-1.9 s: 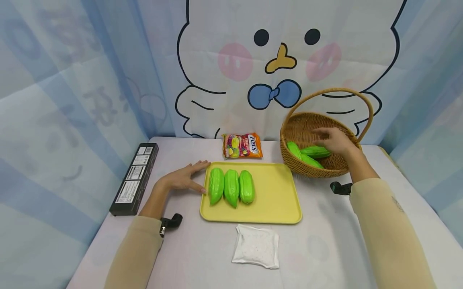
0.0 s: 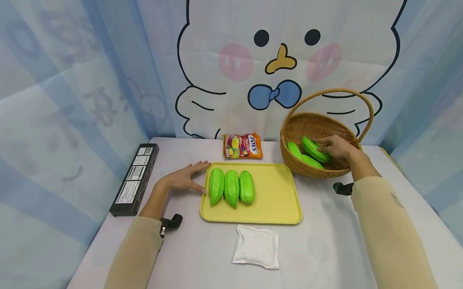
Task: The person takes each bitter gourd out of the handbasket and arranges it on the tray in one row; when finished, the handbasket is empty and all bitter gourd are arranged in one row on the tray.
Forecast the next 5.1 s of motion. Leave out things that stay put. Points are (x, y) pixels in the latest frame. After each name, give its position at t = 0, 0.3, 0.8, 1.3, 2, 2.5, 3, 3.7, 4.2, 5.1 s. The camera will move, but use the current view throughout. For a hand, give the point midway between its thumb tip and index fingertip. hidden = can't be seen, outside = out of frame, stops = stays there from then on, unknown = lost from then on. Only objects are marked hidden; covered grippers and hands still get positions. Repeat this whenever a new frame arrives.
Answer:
green bitter gourd: (315, 150) (311, 145) (309, 135) (305, 136) (284, 153) (272, 168) (267, 178) (265, 184) (263, 184) (261, 186)
right hand: (315, 144) (312, 140) (310, 132) (308, 133) (287, 150) (273, 164) (267, 172) (263, 178) (262, 179) (260, 181)

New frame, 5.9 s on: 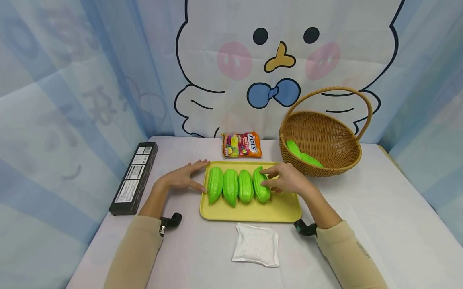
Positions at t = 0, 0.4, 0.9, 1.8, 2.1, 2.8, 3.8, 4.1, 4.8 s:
right hand: (262, 179) (262, 179) (262, 178) (289, 138) (296, 134) (300, 134) (293, 147) (294, 147) (296, 143)

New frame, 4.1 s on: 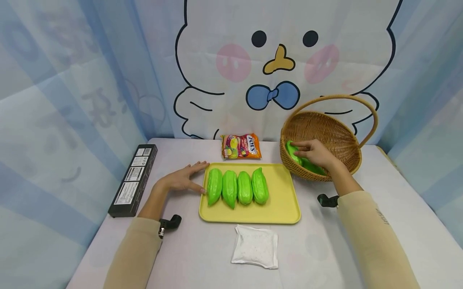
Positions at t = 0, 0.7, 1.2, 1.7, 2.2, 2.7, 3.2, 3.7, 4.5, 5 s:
green bitter gourd: (293, 152) (294, 148) (295, 146) (297, 142) (300, 137) (293, 141) (284, 152) (278, 162) (273, 175) (274, 180)
right hand: (293, 149) (295, 145) (297, 141) (300, 137) (302, 132) (297, 136) (288, 148) (279, 159) (272, 169) (271, 173)

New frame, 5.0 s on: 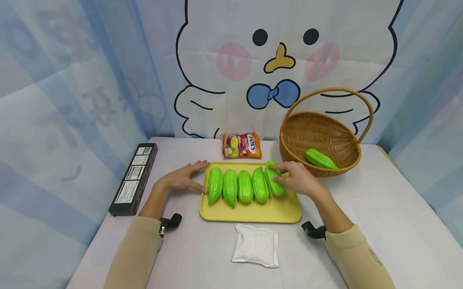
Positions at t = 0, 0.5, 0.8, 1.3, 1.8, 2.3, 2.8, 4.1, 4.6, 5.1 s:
right hand: (272, 172) (272, 176) (272, 177) (272, 179) (272, 179) (273, 177) (277, 162) (314, 143) (314, 150) (312, 156)

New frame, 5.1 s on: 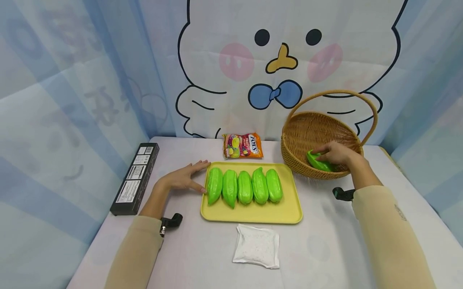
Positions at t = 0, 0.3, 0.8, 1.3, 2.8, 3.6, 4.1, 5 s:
green bitter gourd: (320, 162) (315, 161) (313, 153) (313, 140) (291, 180) (293, 189) (291, 190) hidden
right hand: (314, 156) (310, 156) (310, 144) (314, 133) (288, 173) (288, 182) (287, 183) unknown

